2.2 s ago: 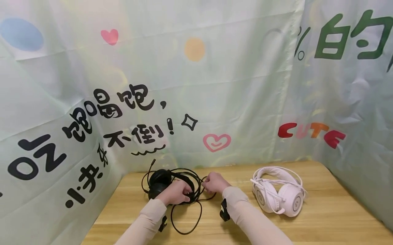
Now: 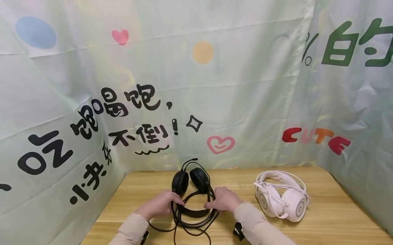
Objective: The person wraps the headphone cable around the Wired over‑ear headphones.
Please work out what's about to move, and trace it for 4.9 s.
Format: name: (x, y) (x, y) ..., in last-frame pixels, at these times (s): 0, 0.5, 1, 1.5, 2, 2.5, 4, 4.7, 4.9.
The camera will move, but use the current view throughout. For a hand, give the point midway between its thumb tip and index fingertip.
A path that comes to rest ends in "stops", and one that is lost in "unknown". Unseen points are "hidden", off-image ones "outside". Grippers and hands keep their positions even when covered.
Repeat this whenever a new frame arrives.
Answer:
black wired over-ear headphones: (193, 192) (191, 193) (191, 195) (190, 197) (186, 199) (185, 200) (185, 197) (183, 195) (184, 194)
left hand: (178, 208) (174, 210) (176, 199) (172, 203) (169, 207) (168, 212) (168, 190) (164, 189) (164, 187)
right hand: (213, 209) (210, 210) (214, 198) (211, 208) (203, 220) (201, 223) (197, 225) stops

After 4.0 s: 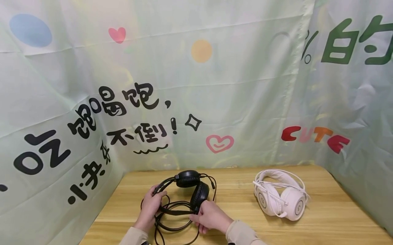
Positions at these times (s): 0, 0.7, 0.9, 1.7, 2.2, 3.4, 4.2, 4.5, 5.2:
black wired over-ear headphones: (184, 197) (182, 194) (183, 193) (178, 183) (174, 185) (170, 199) (172, 197) (174, 198) (182, 204)
left hand: (167, 189) (163, 188) (162, 186) (152, 178) (147, 178) (145, 188) (149, 185) (151, 185) (160, 187)
right hand: (196, 224) (196, 221) (196, 221) (210, 196) (211, 189) (233, 178) (242, 166) (239, 161) (226, 158)

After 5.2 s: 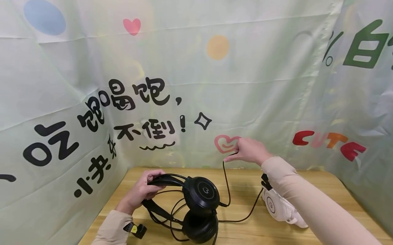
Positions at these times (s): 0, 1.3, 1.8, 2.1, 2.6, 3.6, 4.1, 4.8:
black wired over-ear headphones: (190, 205) (200, 206) (201, 203) (203, 202) (204, 199) (199, 196) (192, 187) (191, 178)
left hand: (168, 187) (187, 189) (188, 186) (189, 184) (191, 173) (185, 167) (180, 164) (176, 162)
right hand: (237, 160) (203, 169) (199, 169) (198, 168) (194, 171) (189, 183) (185, 194) (187, 200)

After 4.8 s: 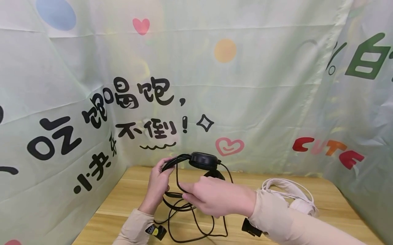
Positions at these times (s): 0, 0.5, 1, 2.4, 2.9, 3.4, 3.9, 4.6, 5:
black wired over-ear headphones: (193, 178) (193, 176) (193, 173) (193, 170) (196, 170) (197, 167) (197, 164) (194, 168) (194, 164)
left hand: (177, 163) (173, 166) (169, 167) (167, 171) (170, 173) (171, 167) (171, 160) (167, 166) (164, 163)
right hand: (189, 201) (191, 197) (201, 203) (220, 208) (224, 204) (225, 205) (225, 205) (226, 205) (223, 209)

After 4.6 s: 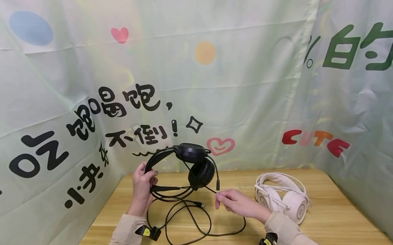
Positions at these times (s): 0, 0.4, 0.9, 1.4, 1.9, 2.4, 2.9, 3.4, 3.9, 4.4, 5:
black wired over-ear headphones: (185, 170) (185, 166) (188, 169) (190, 171) (190, 178) (188, 183) (187, 192) (190, 193) (194, 191) (196, 195) (199, 200)
left hand: (157, 171) (154, 168) (158, 175) (160, 177) (156, 180) (155, 183) (153, 188) (158, 190) (163, 193) (164, 196) (167, 198)
right hand: (220, 204) (217, 208) (214, 213) (211, 219) (214, 214) (218, 213) (221, 207) (226, 193) (225, 181) (225, 167) (226, 154)

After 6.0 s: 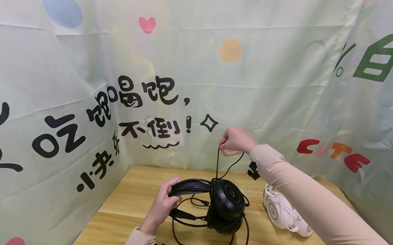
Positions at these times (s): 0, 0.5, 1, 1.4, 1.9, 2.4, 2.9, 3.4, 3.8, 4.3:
black wired over-ear headphones: (214, 205) (211, 201) (207, 198) (201, 194) (196, 187) (194, 182) (187, 177) (186, 175) (185, 171) (189, 169)
left hand: (183, 199) (184, 197) (181, 194) (177, 190) (175, 181) (176, 172) (169, 169) (167, 167) stops
right hand: (231, 147) (223, 148) (216, 150) (213, 154) (212, 156) (207, 162) (201, 168) (201, 172) (205, 172) (211, 176)

